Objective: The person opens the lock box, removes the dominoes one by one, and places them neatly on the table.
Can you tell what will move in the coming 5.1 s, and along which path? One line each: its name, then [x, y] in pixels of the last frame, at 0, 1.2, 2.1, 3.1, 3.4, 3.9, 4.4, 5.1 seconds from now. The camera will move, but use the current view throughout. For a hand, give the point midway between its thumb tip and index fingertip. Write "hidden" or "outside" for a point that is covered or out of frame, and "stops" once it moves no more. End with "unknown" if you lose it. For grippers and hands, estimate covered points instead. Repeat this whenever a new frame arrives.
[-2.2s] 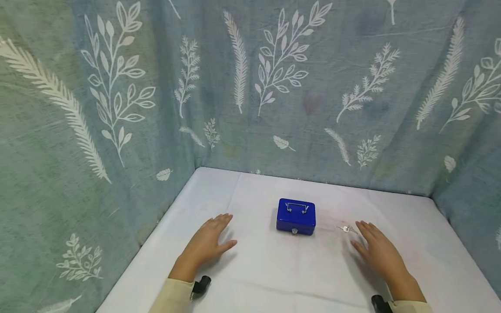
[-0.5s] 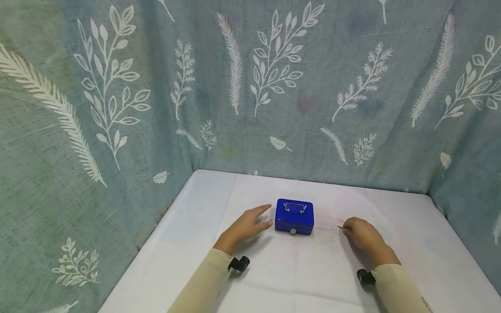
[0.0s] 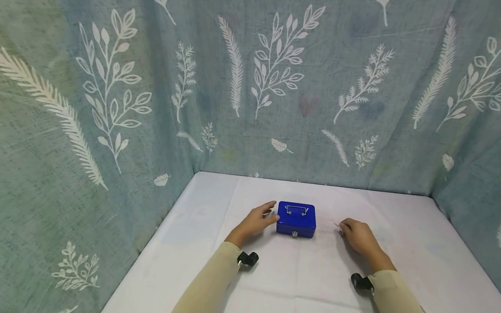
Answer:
bunch of small silver keys: [339, 227] [323, 237] [308, 241] [297, 239] [297, 240] [296, 241] [296, 242] [297, 247]
right hand: [330, 226] [314, 233] [298, 240] [289, 239] stops

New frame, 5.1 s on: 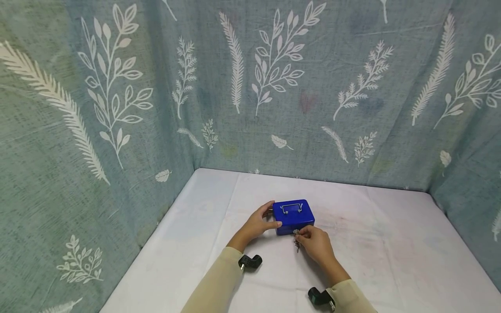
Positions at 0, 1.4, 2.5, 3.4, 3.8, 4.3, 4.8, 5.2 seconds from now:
left hand: [269, 211] [268, 213] [268, 215] [269, 209] [270, 202] [269, 199] [270, 202] [271, 203]
right hand: [288, 235] [305, 228] [300, 215] [301, 212] [302, 205] stops

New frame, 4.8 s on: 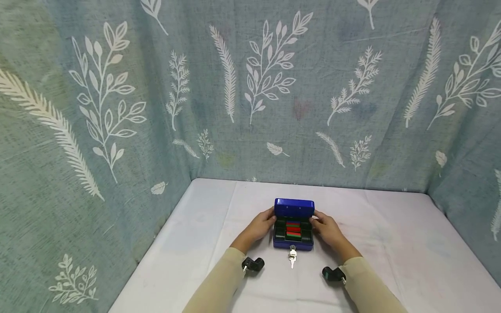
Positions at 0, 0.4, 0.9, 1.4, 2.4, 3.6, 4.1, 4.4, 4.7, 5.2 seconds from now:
left hand: [268, 210] [269, 211] [270, 212] [270, 213] [267, 213] [268, 222] stops
right hand: [299, 214] [299, 213] [300, 214] [301, 215] [303, 216] [303, 220] [299, 218] [295, 219] [289, 220] [285, 221]

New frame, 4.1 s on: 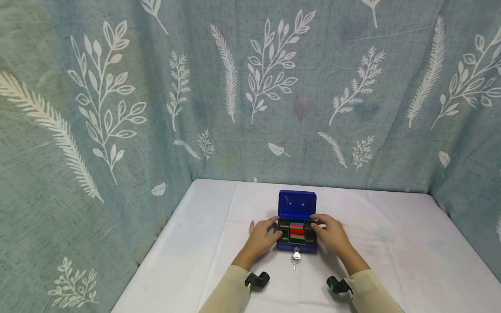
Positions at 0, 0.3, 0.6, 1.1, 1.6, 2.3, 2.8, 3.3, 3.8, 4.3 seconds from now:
right hand: [301, 219] [297, 220] [291, 221] [287, 222] [285, 223] [285, 223] [286, 222] [287, 220] [288, 218] [292, 216]

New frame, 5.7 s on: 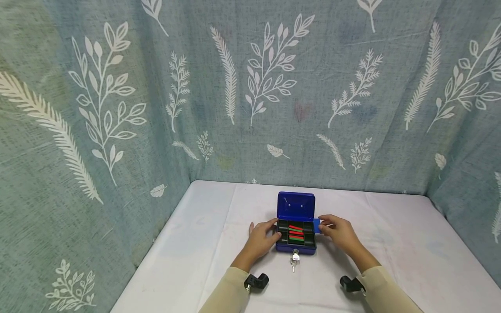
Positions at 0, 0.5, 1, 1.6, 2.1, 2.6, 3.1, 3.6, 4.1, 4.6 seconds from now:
blue domino: [317, 226] [323, 228] [328, 233] stops
right hand: [309, 221] [316, 224] [320, 228] [323, 232] [323, 233] [324, 233] [322, 234] [321, 235] [322, 232] [313, 226]

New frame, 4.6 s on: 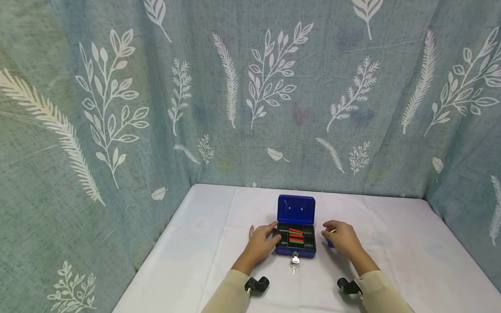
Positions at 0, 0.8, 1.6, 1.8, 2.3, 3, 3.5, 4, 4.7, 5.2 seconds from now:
red domino: [296, 230] [296, 230] [296, 230] [294, 230] [294, 229] [293, 230] [294, 228] [297, 226] [303, 226] [309, 226]
right hand: [313, 228] [296, 224] [284, 227] [283, 228] [282, 229] [282, 229] [283, 226] [287, 222] [294, 219] [300, 219]

